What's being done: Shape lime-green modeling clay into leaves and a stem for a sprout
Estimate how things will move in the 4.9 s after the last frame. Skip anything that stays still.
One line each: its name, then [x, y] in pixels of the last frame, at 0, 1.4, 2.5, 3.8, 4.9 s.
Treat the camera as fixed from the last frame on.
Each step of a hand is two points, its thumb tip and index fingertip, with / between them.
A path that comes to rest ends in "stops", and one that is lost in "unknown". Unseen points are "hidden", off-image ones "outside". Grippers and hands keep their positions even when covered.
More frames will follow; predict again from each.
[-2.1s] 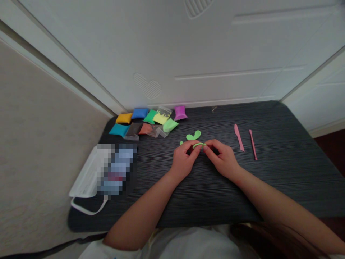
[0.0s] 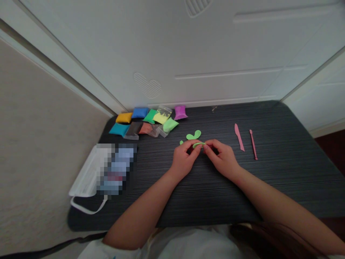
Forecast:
left hand: [201, 147]/[202, 144] [198, 142]/[194, 140] [202, 145]/[203, 149] [202, 147]/[203, 147] [201, 144]/[202, 146]
right hand: [205, 148]/[202, 147] [204, 147]/[201, 145] [205, 150]/[200, 139] [207, 146]/[206, 145] [207, 146]/[206, 147]

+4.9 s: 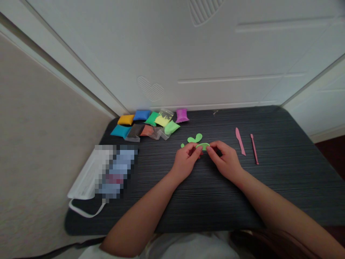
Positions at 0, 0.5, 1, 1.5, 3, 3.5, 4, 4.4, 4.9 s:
single lime-green clay leaf: [204, 146] [205, 145] [206, 146] [204, 147] [211, 144] [211, 145] [210, 146] stops
joined pair of lime-green clay leaves: [195, 139] [195, 139] [196, 143] [192, 139] [202, 151] stops
left hand: [202, 148]/[204, 150] [190, 141]/[190, 135] [192, 144]/[193, 141] [191, 141]/[192, 139] [204, 152]/[200, 149] [205, 152]/[201, 150] [205, 151]/[203, 151] stops
right hand: [209, 149]/[208, 150] [209, 146]/[212, 150] [207, 152]/[207, 141] [206, 151]/[203, 142] [210, 146]/[215, 143] [209, 147]/[215, 145] [208, 148]/[213, 146] stops

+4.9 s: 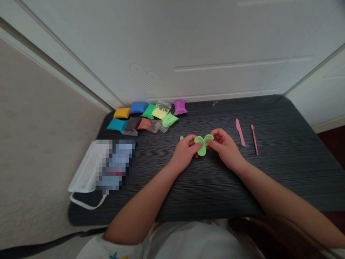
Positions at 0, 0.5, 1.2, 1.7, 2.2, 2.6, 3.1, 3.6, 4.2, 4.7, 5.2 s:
single lime-green clay leaf: [209, 139] [209, 138] [209, 138] [208, 138] [204, 137] [206, 138] [209, 133] [214, 127] [205, 137] stops
joined pair of lime-green clay leaves: [201, 145] [201, 145] [201, 144] [200, 145] [197, 142] [198, 143] [193, 137] [197, 129] [193, 128] stops
bag of lime-green clay: [169, 120] [169, 120] [169, 120] [169, 120] [169, 120] [169, 120] [169, 120] [169, 120] [168, 119] [162, 101] [137, 44]
left hand: [204, 143]/[201, 144] [204, 143]/[202, 144] [205, 143]/[203, 144] [205, 143]/[204, 147] [201, 140]/[202, 143] [202, 141]/[201, 144] [195, 136]/[192, 134] [199, 130]/[199, 128] [169, 121]/[168, 115] [163, 102]/[162, 93] [131, 45]/[137, 27]
right hand: [206, 141]/[211, 138] [206, 141]/[208, 137] [206, 141]/[208, 137] [206, 141]/[208, 137] [209, 139]/[205, 130] [207, 143]/[205, 133] [208, 139]/[209, 130] [212, 132]/[216, 125] [207, 141]/[204, 134] [213, 131]/[211, 126] unknown

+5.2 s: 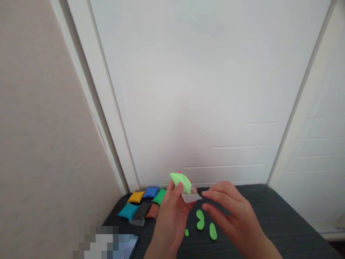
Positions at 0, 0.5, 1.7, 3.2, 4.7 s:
bag of lime-green clay: [182, 184] [188, 185] [202, 187] [194, 188] [200, 204]
left hand: [180, 184]/[180, 173] [192, 184]/[188, 180] [202, 200]/[198, 202] [199, 201]/[197, 197] [208, 217]/[203, 193]
right hand: [208, 207]/[202, 195] [205, 201]/[202, 202] [207, 202]/[208, 206] [207, 205]/[201, 203] [213, 206]/[206, 197]

